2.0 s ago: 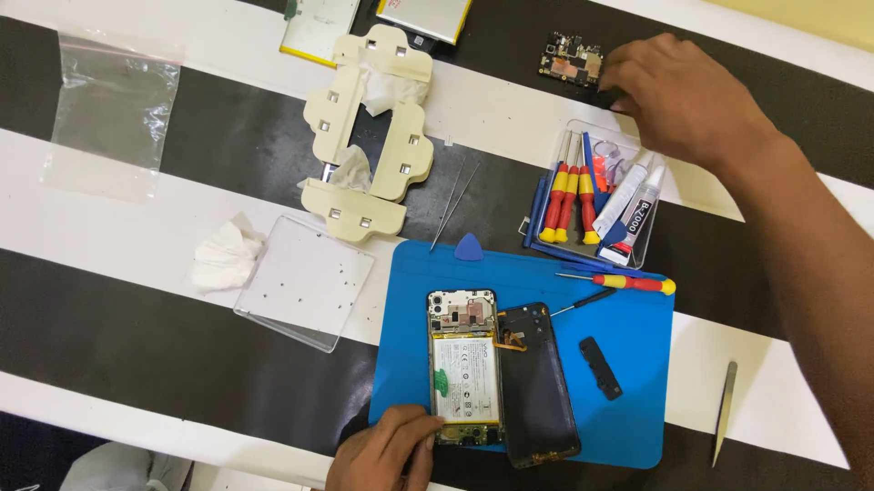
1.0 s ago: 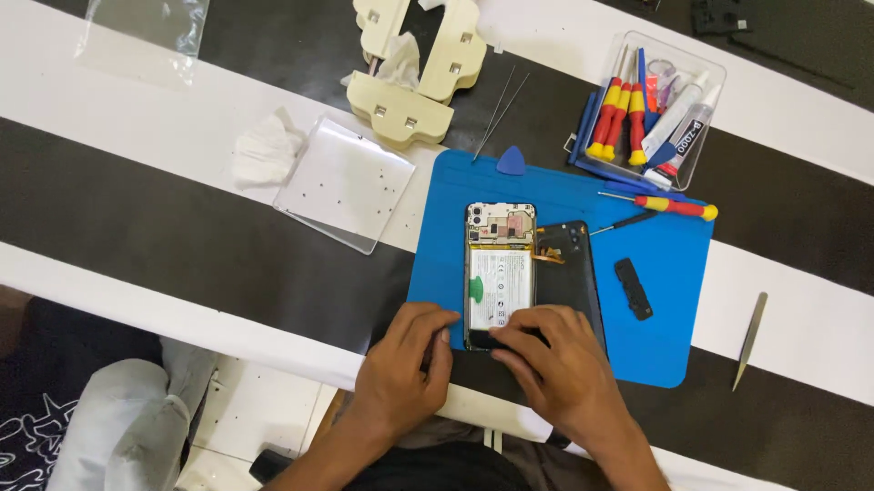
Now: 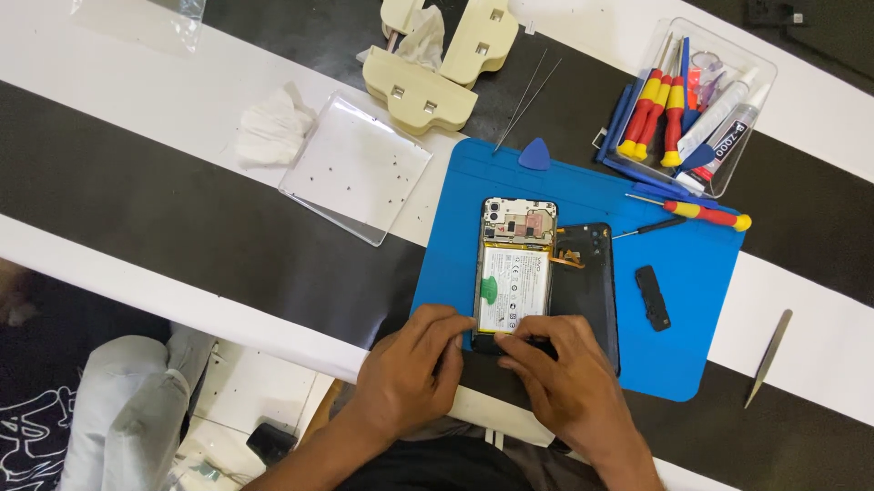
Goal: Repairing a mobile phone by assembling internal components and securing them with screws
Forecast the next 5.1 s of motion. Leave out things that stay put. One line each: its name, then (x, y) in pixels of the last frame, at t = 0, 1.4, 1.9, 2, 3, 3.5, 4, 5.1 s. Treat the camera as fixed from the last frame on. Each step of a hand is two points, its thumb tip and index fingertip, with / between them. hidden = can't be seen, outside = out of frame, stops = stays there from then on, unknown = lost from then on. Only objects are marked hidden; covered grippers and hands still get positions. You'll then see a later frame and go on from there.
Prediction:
black plastic speaker cover: (489, 344) (513, 348) (516, 347) (516, 347) outside outside outside hidden
black plastic speaker cover: (653, 297) (653, 297) (653, 297) (653, 297) (653, 297) (653, 297) (653, 298) (499, 347)
left hand: (456, 338)/(468, 321) (485, 359)/(488, 331) (487, 355)/(486, 334) (487, 356)/(486, 333) (472, 354)/(478, 319) (472, 347)/(480, 319) (472, 343)/(486, 316) (476, 355)/(477, 334)
right hand: (509, 361)/(500, 336) (549, 365)/(552, 335) (542, 365)/(542, 335) (543, 364)/(542, 335) outside outside (659, 326)/(677, 301) (518, 373)/(515, 338)

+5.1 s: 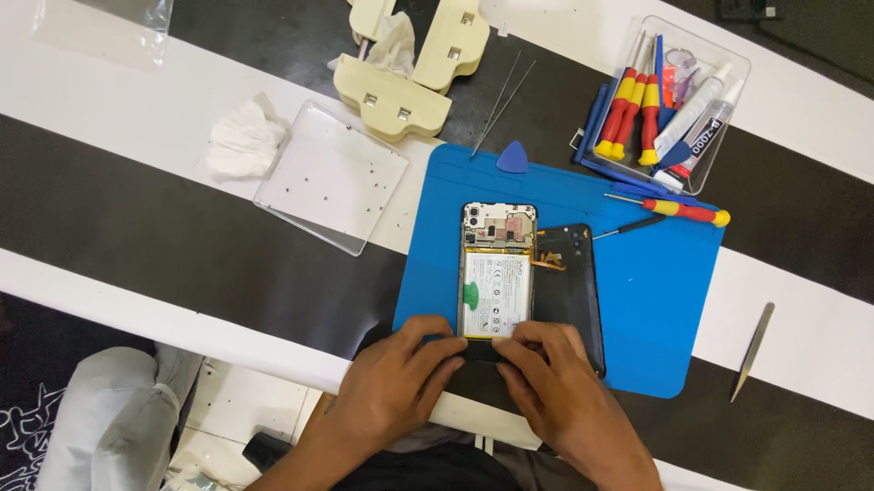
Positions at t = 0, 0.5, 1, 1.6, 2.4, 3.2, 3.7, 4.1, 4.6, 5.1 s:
black phone back cover: (567, 289) (567, 289) (567, 289) (567, 289) (567, 289) (567, 289) (567, 289) (567, 289) (567, 289) (562, 309)
black plastic speaker cover: (483, 351) (483, 350) (482, 351) (487, 348) (492, 346) (500, 356) (499, 359) (499, 359) (503, 354) (503, 352)
left hand: (458, 361)/(459, 339) (459, 359)/(458, 341) (457, 357)/(458, 347) (447, 349)/(449, 305) (478, 339)/(461, 282) (483, 345)/(468, 286) (497, 355)/(470, 302) (497, 356)/(470, 301) (502, 352)/(477, 295) (500, 350)/(477, 289)
right hand: (502, 376)/(498, 341) (513, 367)/(500, 337) (517, 373)/(496, 339) (532, 369)/(541, 321) (524, 365)/(528, 322) (529, 368)/(543, 348) (520, 366)/(530, 348) (524, 358)/(528, 350) (593, 347)/(628, 321) (563, 347)/(586, 323)

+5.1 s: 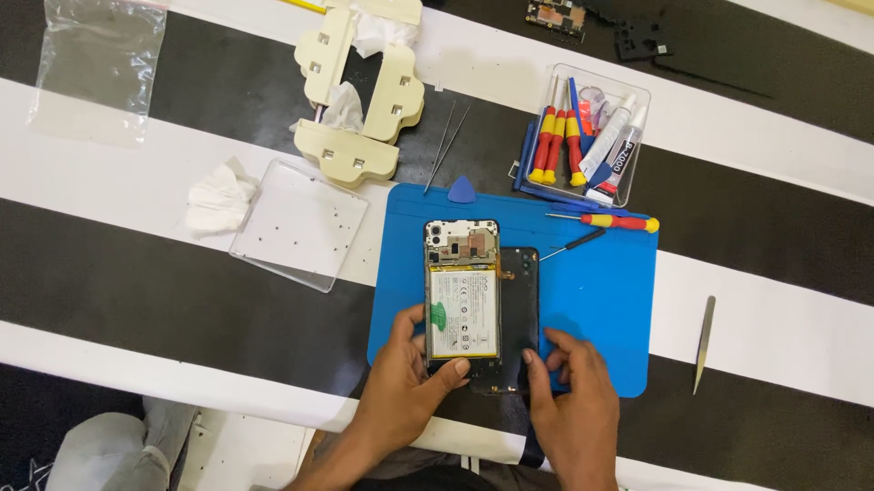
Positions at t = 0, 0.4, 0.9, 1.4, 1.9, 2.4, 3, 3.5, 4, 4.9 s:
opened phone with exposed battery: (463, 300) (466, 305) (476, 310) (479, 311) (481, 325) (482, 334) (479, 326) (477, 322) (479, 324) (472, 320)
black phone back cover: (516, 319) (530, 310) (530, 310) (530, 310) (543, 306) (545, 308) (538, 307) (532, 306) (534, 305) (521, 306)
black plastic speaker cover: (474, 368) (476, 374) (475, 380) (477, 385) (481, 391) (481, 394) (478, 391) stops
left hand: (467, 364)/(442, 311) (467, 368)/(446, 314) (477, 374)/(455, 318) (464, 377)/(456, 324) (474, 386)/(457, 338) (473, 388)/(455, 339) (477, 392)/(449, 330) (474, 385)/(456, 332) (473, 385)/(455, 331) (472, 386)/(449, 326)
right hand: (528, 357)/(546, 333) (476, 389)/(486, 349) (489, 378)/(483, 360) (502, 381)/(492, 359) (500, 387)/(508, 358) (497, 390)/(504, 371) (494, 384)/(495, 376) (495, 395)/(489, 385) (494, 398)/(489, 386) (496, 396)/(489, 365)

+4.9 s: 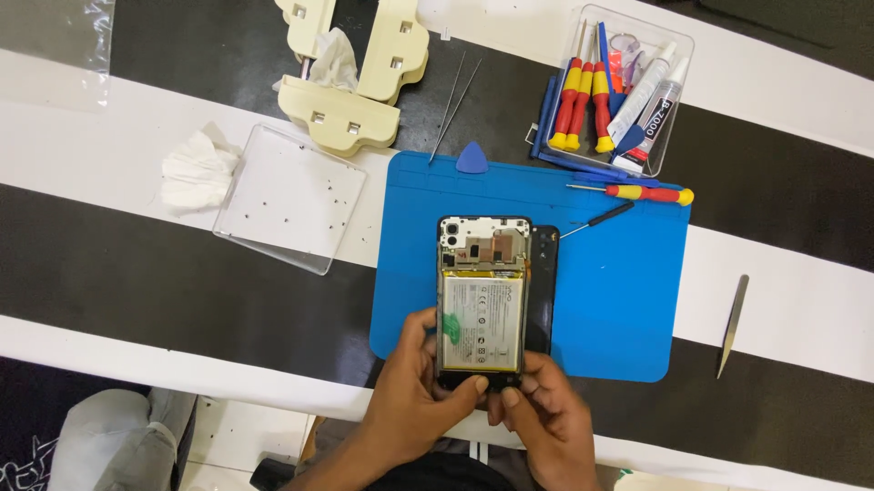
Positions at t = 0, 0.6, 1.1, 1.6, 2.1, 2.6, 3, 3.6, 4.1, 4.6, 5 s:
left hand: (483, 378)/(458, 311) (476, 368)/(457, 304) (457, 368)/(418, 274) (491, 411)/(473, 373) (492, 403)/(468, 374) (489, 392)/(468, 370) (478, 380)/(456, 328) (483, 381)/(462, 323) (479, 376)/(458, 317) (481, 379)/(455, 313) (474, 377)/(453, 310)
right hand: (508, 386)/(500, 351) (506, 390)/(512, 355) (514, 391)/(515, 358) (523, 384)/(518, 368) (512, 387)/(517, 364) (506, 390)/(518, 383) (498, 385)/(502, 356) (508, 382)/(509, 399) (499, 380)/(503, 396) (498, 381)/(495, 383) (499, 381)/(493, 382)

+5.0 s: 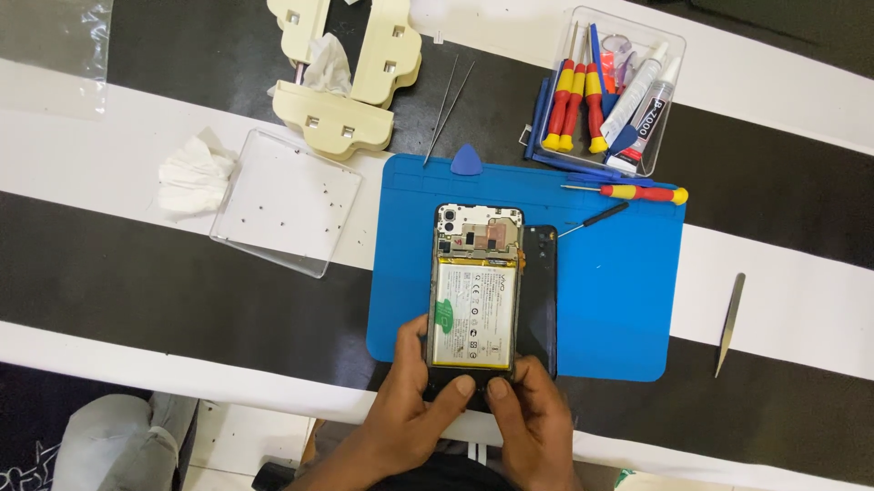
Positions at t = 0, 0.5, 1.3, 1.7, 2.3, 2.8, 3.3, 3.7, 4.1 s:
opened phone with exposed battery: (474, 300) (480, 305) (458, 303) (446, 304) (445, 292) (468, 287) (462, 294) stops
black phone back cover: (538, 300) (538, 300) (538, 300) (538, 300) (514, 305) (535, 317) (526, 318) stops
black plastic speaker cover: (472, 381) (474, 383) (459, 380) (447, 373) (441, 361) (447, 353) stops
red and yellow screwdriver: (636, 192) (636, 192) (636, 192) (636, 192) (636, 192) (636, 192) (636, 192) (636, 192) (654, 210)
left hand: (468, 378)/(448, 312) (466, 378)/(448, 329) (443, 364)/(432, 314) (430, 392)/(409, 306) (426, 375)/(406, 306) (432, 364)/(417, 308) (403, 350)/(392, 303) (384, 328)/(385, 299) (382, 328)/(384, 300)
right hand: (495, 382)/(489, 384) (501, 371)/(506, 399) (479, 381)/(473, 370) (463, 387)/(476, 347) (554, 350)/(569, 346) (556, 373)/(559, 360) (627, 225)/(646, 233) (658, 235)/(668, 216) (682, 227)/(686, 212)

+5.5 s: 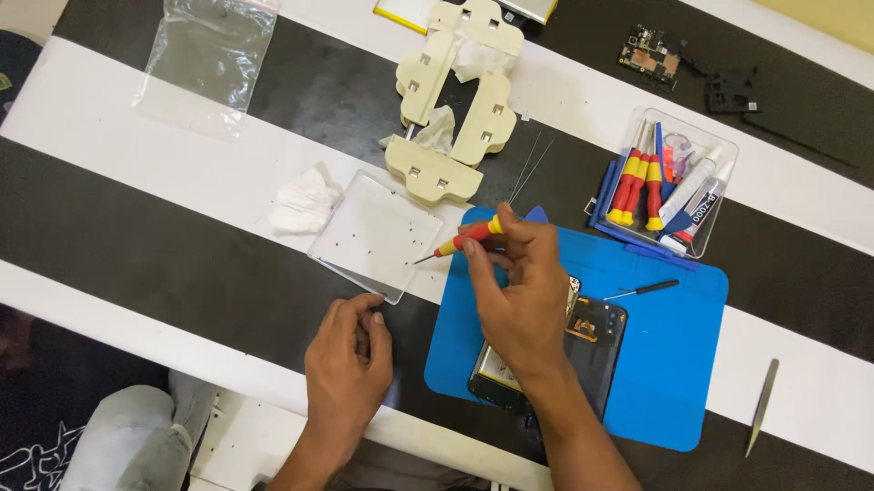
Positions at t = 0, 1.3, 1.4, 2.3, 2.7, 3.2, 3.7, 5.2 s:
red and yellow screwdriver: (468, 237) (617, 425) (614, 423) (613, 416) (616, 413) (593, 431) (579, 437) (615, 413)
left hand: (374, 316)/(381, 301) (508, 406)/(517, 376) (503, 402)/(520, 387) (482, 398)/(515, 398) (481, 399)/(518, 400) (485, 402)/(519, 395) (483, 398)/(518, 394) (487, 401)/(526, 393)
right hand: (469, 247)/(496, 219) (628, 439)/(687, 421) (624, 436)/(688, 424) (621, 426)/(676, 427) (626, 419)/(680, 415) (592, 445)/(634, 424) (589, 452)/(602, 441) (622, 413)/(680, 420)

